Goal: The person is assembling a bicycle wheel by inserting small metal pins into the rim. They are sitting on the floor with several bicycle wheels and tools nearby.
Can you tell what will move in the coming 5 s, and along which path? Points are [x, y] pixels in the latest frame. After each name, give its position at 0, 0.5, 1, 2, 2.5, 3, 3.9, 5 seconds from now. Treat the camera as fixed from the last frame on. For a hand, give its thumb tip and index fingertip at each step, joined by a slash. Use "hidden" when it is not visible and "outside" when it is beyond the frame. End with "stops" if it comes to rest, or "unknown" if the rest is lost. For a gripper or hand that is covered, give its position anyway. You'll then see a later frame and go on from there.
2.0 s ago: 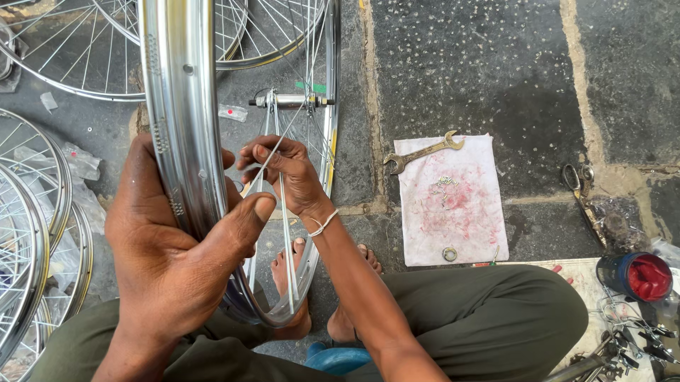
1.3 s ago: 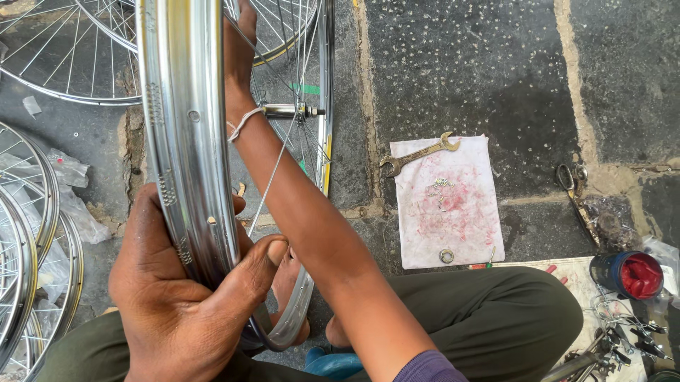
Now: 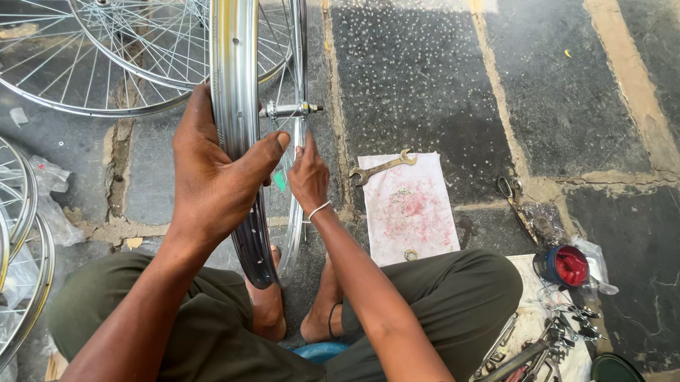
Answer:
partly laced chrome bicycle wheel: [255, 119] [252, 118] [263, 113] [254, 86] [231, 120] [236, 114] [224, 129] [259, 127]
small metal spoke nipple: hidden hidden hidden hidden hidden [275, 112] [261, 125] [223, 134]
left hand: [282, 136]/[252, 98] [269, 132]/[240, 105] [293, 159]/[279, 109] [286, 150]/[271, 104] [278, 163]/[269, 137] [292, 157]/[275, 135] [287, 146]/[272, 120] [208, 126]/[209, 79]
right hand: [300, 151]/[310, 137] [305, 139]/[309, 131] [296, 115]/[290, 108] [401, 203]/[405, 200] [400, 218]/[408, 214] [288, 113]/[294, 103] [272, 129]/[270, 111] [236, 132]/[200, 118]

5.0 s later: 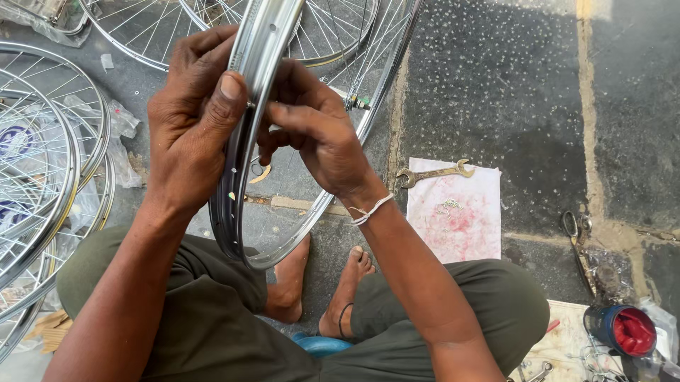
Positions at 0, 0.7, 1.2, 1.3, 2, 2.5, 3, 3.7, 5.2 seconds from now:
partly laced chrome bicycle wheel: [292, 106] [299, 104] [300, 109] [298, 107] [300, 105] [301, 100] [310, 127] [320, 68] [324, 95]
left hand: [234, 92]/[248, 43] [234, 89]/[248, 41] [234, 94]/[249, 48] [239, 92]/[252, 45] [233, 87]/[245, 41] [295, 170]/[264, 73] [324, 141]/[300, 94] [344, 133]/[335, 118] [306, 109]/[310, 67]
right hand: [267, 107]/[235, 86] [276, 116]/[250, 90] [272, 98]/[242, 91] [275, 93]/[246, 107] [266, 114]/[239, 86] [297, 94]/[286, 22] [463, 128]/[461, 124] [443, 210]/[449, 207] [341, 133]/[326, 103]

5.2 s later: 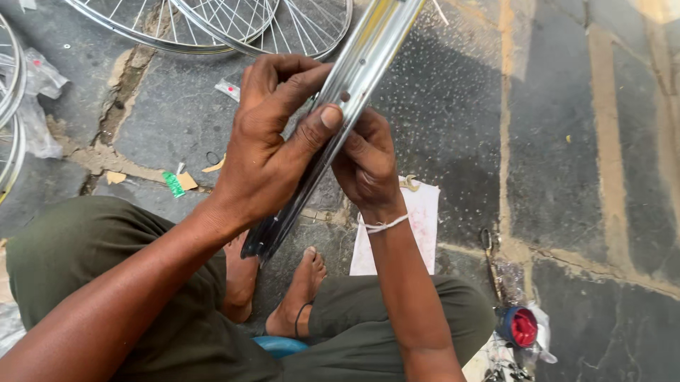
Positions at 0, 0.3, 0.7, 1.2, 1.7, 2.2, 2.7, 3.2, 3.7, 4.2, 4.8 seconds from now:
partly laced chrome bicycle wheel: [340, 106] [342, 120] [363, 129] [357, 131] [360, 135] [355, 137] [362, 137] [358, 135] [353, 132] [358, 126] [342, 108]
small metal spoke nipple: hidden hidden [329, 126] [316, 123] [315, 128] [317, 132] [326, 128] [317, 122] [313, 122] hidden hidden
left hand: [334, 118]/[333, 77] [323, 125]/[320, 86] [328, 121]/[324, 81] [318, 116]/[316, 84] [326, 118]/[320, 77] [325, 124]/[319, 80] [329, 125]/[321, 78] [319, 119]/[316, 78] [320, 117]/[314, 72] [347, 80]/[332, 60] [375, 118]/[360, 124]
right hand: [344, 143]/[333, 112] [324, 138]/[311, 100] [334, 126]/[299, 109] [343, 124]/[300, 117] [337, 140]/[317, 116] [330, 123]/[301, 107] [331, 122]/[311, 103] [337, 121]/[306, 103] [328, 127]/[300, 100] [331, 118]/[347, 113] [314, 43]/[307, 31]

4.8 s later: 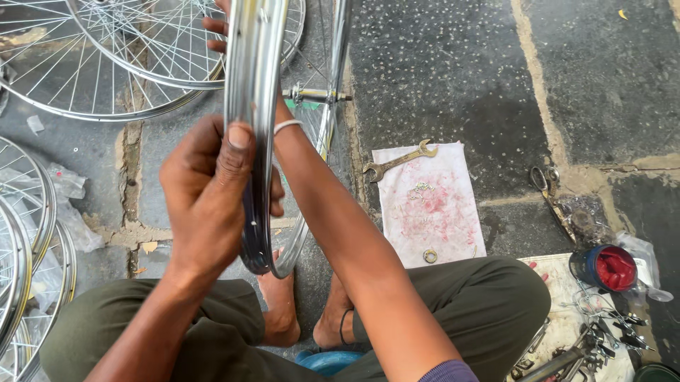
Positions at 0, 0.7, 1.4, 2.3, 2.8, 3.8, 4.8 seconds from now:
partly laced chrome bicycle wheel: [271, 106] [240, 118] [251, 112] [245, 123] [247, 120] [260, 101] [238, 123]
left hand: [256, 132]/[260, 136] [278, 169]/[222, 114] [277, 176]/[225, 121] [269, 167]/[221, 114] [262, 187]/[234, 107] [297, 184]/[275, 130] [285, 161]/[277, 161]
right hand: [229, 38]/[221, 26] [289, 123]/[257, 101] [304, 116]/[308, 126] [281, 171]/[281, 158] [283, 122]/[282, 104] [405, 135]/[405, 135] [290, 103]/[290, 73]

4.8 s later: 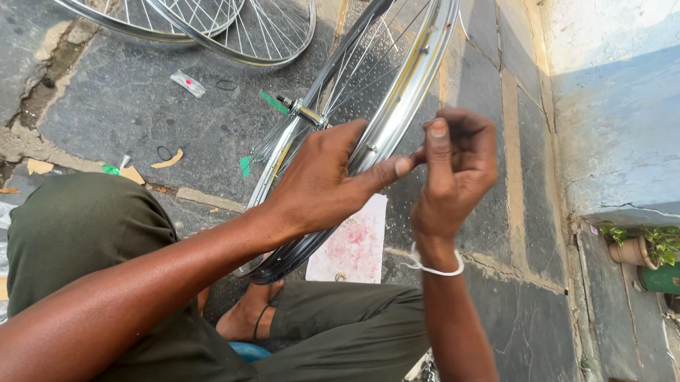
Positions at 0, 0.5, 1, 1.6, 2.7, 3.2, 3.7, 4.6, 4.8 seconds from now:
partly laced chrome bicycle wheel: [361, 122] [373, 125] [387, 146] [389, 152] [390, 154] [364, 134] [374, 144] [390, 109] [396, 131]
small metal spoke nipple: [426, 125] [399, 136] [370, 148] [372, 152] [370, 147] hidden hidden hidden hidden
left hand: [389, 166]/[364, 160] [384, 142]/[376, 98] [385, 139]/[378, 98] [390, 140]/[379, 96] [386, 140]/[379, 100] [359, 102]/[339, 115] [381, 183]/[376, 136] [392, 179]/[388, 145] [395, 193]/[390, 152]
right hand: [414, 133]/[421, 116] [369, 139]/[347, 119] [371, 136]/[333, 124] [369, 132]/[333, 127] [380, 141]/[341, 142] unknown

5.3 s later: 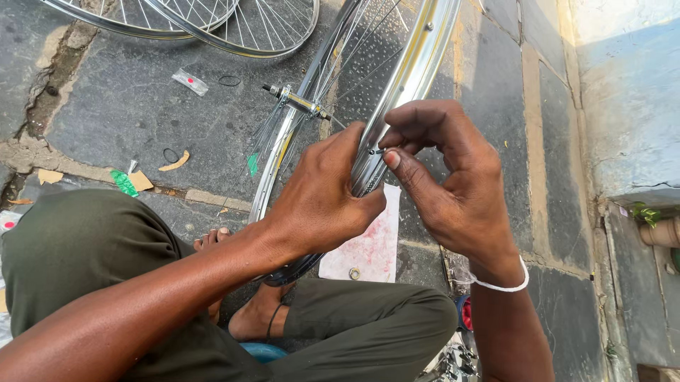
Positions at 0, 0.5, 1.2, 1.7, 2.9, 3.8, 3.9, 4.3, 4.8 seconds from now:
partly laced chrome bicycle wheel: [356, 117] [343, 114] [357, 127] [359, 134] [360, 135] [354, 135] [352, 133] [360, 135] [361, 121]
small metal spoke nipple: [377, 152] [346, 161] [304, 173] [297, 168] [296, 167] [293, 167] [294, 163] [298, 165] hidden
left hand: [376, 191]/[372, 155] [378, 170]/[366, 150] [307, 167]/[302, 119] [302, 164]/[292, 118] [299, 161]/[290, 118] [296, 163]/[287, 119] [297, 163]/[288, 120] [301, 164]/[292, 120] [312, 105]/[296, 95]
right hand: [381, 154]/[389, 116] [396, 142]/[407, 110] [282, 179]/[270, 125] [305, 170]/[278, 136] [305, 173]/[296, 141] [300, 172]/[291, 141] [298, 161]/[279, 141] [327, 160]/[310, 127] [417, 6]/[413, 43]

